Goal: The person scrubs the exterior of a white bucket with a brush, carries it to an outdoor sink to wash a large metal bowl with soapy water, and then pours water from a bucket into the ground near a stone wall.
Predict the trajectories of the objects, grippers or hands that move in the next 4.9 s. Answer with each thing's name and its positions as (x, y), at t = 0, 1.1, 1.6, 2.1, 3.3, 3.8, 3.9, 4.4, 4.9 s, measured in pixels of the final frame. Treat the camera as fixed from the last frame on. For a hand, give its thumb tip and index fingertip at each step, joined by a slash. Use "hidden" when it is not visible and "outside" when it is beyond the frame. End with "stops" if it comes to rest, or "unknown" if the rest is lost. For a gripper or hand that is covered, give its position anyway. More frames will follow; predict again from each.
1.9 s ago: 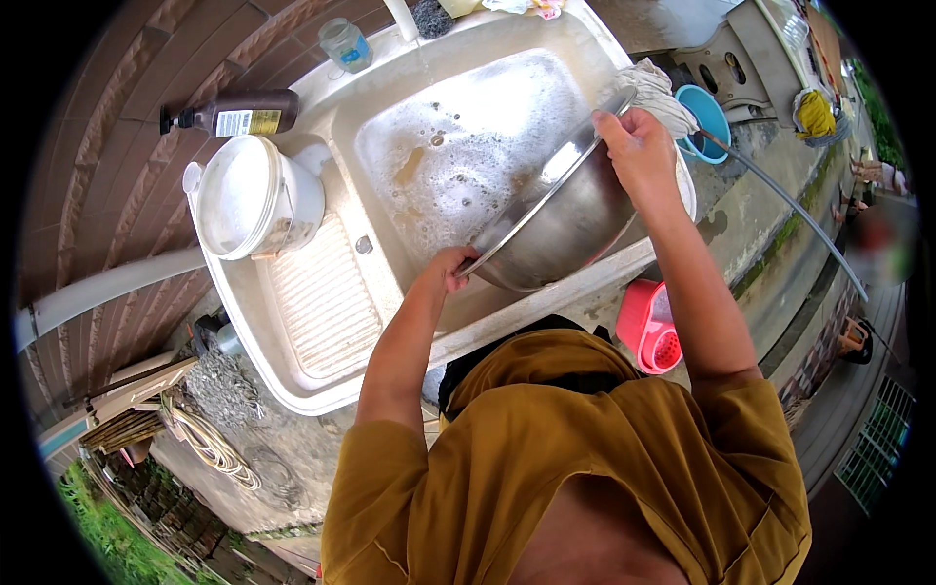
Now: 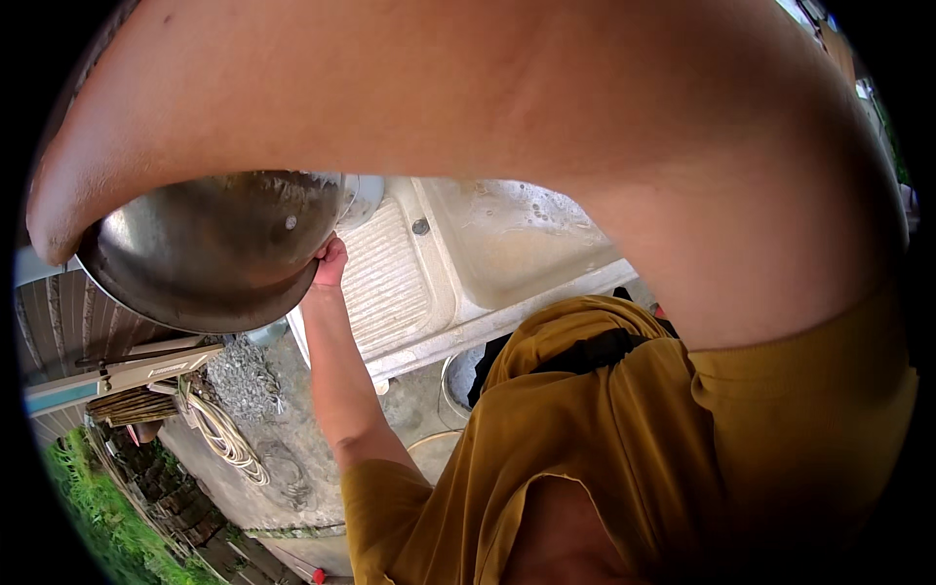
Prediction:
large metal bowl: (212, 246) (600, 198) (601, 181) (611, 181) (550, 186) (543, 179) (527, 168) (385, 104) (367, 98)
left hand: (296, 227)/(304, 224) (509, 239)/(506, 246) outside (467, 66)/(442, 67) (468, 242)/(446, 235) (405, 258)/(390, 243) (374, 267)/(361, 248) (298, 250)/(298, 239) (303, 239)/(304, 232)
right hand: (135, 133)/(167, 113) (683, 160)/(689, 175) (669, 184)/(671, 189) (675, 172)/(682, 183) (643, 176)/(648, 177) (697, 139)/(695, 141) (698, 106)/(683, 103) outside outside

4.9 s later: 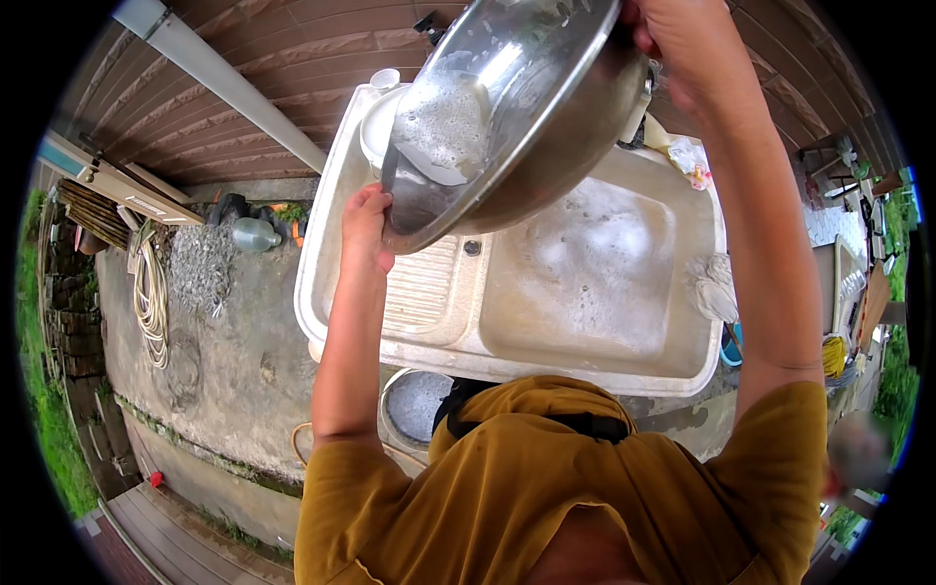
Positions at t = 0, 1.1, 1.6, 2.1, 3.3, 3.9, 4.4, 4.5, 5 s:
large metal bowl: (515, 117) (596, 295) (598, 291) (602, 257) stops
white bucket with wire handle: (380, 129) (380, 129) (380, 129) (409, 151) (417, 156) (349, 425) (397, 554) (404, 559) (413, 570)
left hand: (385, 190)/(388, 184) (512, 281)/(503, 265) (437, 209)/(441, 211) (358, 167)/(371, 187) (367, 89)/(363, 100) (194, 453)/(225, 461) (363, 576)/outside (380, 578)/outside (417, 576)/(420, 582)
right hand: outside (667, 340)/(665, 345) (675, 342)/(671, 347) (680, 358)/(692, 352) (642, 372)/(646, 365) (627, 362)/(628, 355) (498, 367)/(496, 339) (474, 362)/(475, 325) (511, 288)/(514, 261)

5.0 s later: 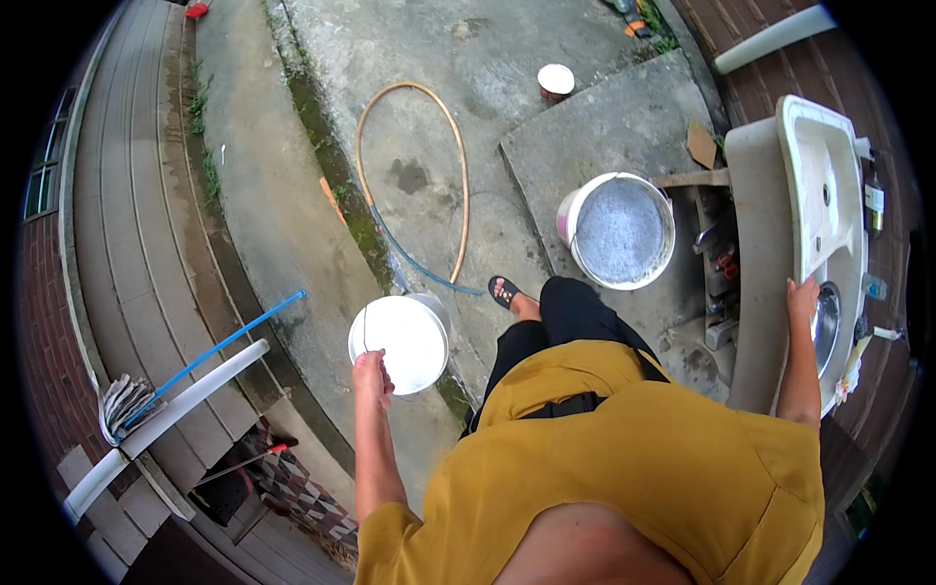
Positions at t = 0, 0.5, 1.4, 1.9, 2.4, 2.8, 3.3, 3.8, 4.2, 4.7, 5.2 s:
white bucket with wire handle: (401, 342) (352, 303) (245, 95) (230, 26) outside outside outside hidden hidden hidden hidden
left hand: (381, 351)/(375, 361) (335, 312)/(334, 318) (242, 111)/(240, 115) (219, 44)/(215, 46) outside outside outside unknown
right hand: (791, 279)/(810, 275) (763, 237)/(774, 250) outside outside outside outside outside unknown

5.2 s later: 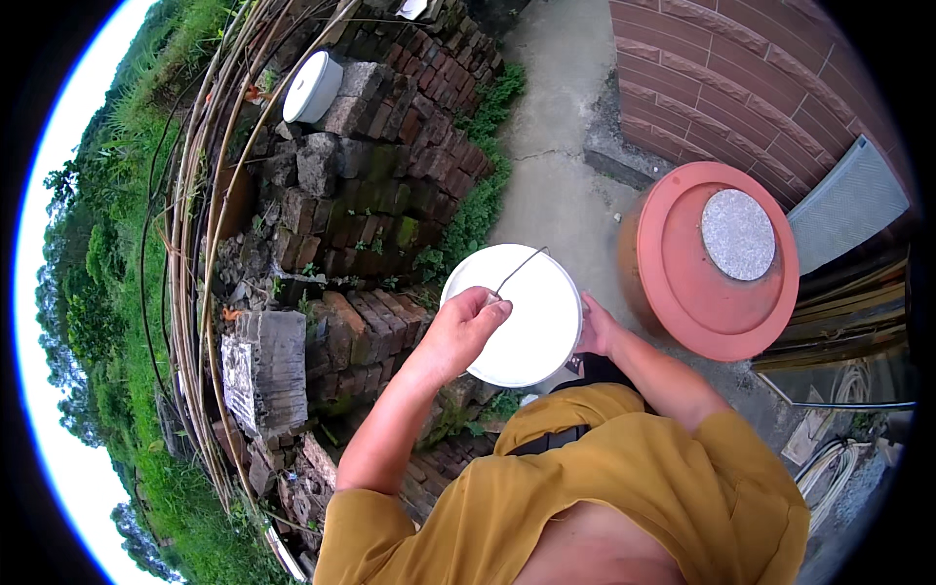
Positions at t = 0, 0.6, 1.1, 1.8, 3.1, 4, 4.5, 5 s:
white bucket with wire handle: (512, 316) (485, 78) outside outside outside outside outside outside
left hand: (506, 308)/(502, 320) (490, 43)/(486, 55) outside outside outside outside outside outside
right hand: (580, 297)/(567, 313) (527, 88)/(507, 90) outside outside outside outside outside outside

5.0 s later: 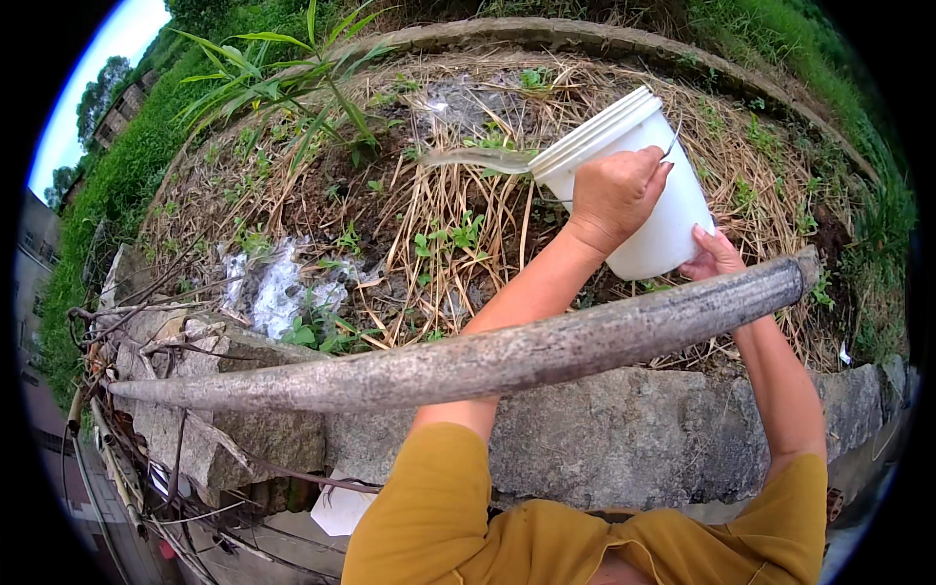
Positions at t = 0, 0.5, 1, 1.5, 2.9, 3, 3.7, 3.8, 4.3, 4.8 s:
white bucket with wire handle: (629, 187) (550, 187) (740, 305) (583, 528) outside outside outside outside outside outside
left hand: (665, 166)/(657, 161) (491, 148)/(492, 150) (774, 331)/(766, 310) outside outside outside outside outside outside outside
right hand: (698, 220)/(685, 215) (601, 146)/(602, 143) (814, 332)/(807, 300) (704, 478)/(684, 443) (271, 564)/(271, 560) (267, 562)/(267, 558) (285, 502)/(285, 504) (286, 494)/(285, 496) (189, 503)/(189, 503) (199, 526)/(199, 527)

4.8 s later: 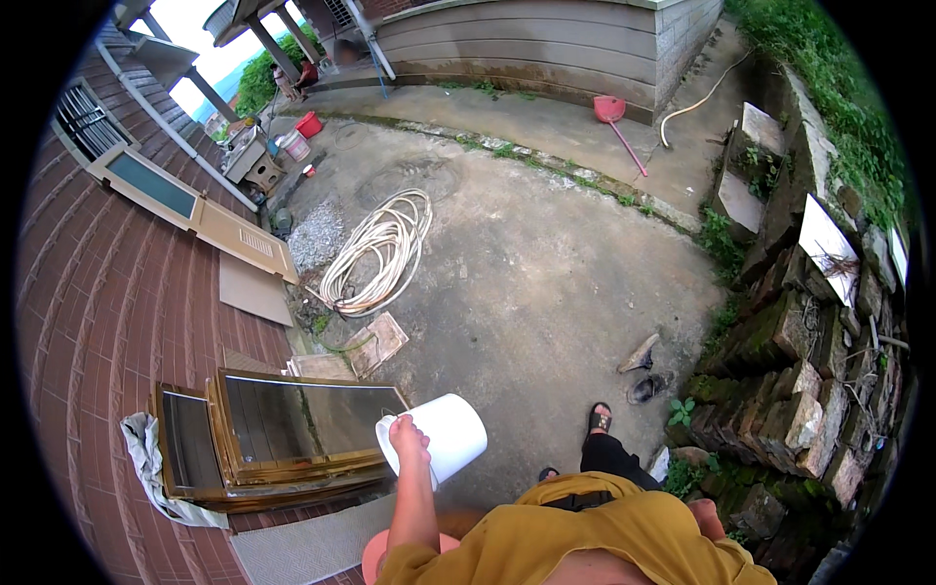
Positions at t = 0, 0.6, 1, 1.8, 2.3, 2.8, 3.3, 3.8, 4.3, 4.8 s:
white bucket with wire handle: (436, 439) (433, 342) (426, 288) (398, 181) (371, 160) (366, 142) (340, 143) (329, 142) (295, 136) (270, 121)
left hand: (409, 415)/(408, 418) (407, 338)/(403, 342) (406, 274)/(405, 274) (387, 181)/(386, 183) (369, 160)/(369, 162) (354, 145)/(355, 148) (340, 141)/(339, 146) (322, 143)/(322, 147) (293, 136)/(292, 139) (256, 122)/(257, 122)
right hand: (690, 504)/(689, 506) (631, 221)/(630, 223) (632, 273)/(635, 274) (449, 93)/(452, 94) (521, 108)/(520, 108) (396, 82)/(397, 83) (422, 92)/(424, 91) (342, 92)/(343, 93) (371, 96)/(371, 96) (329, 86)/(330, 86)

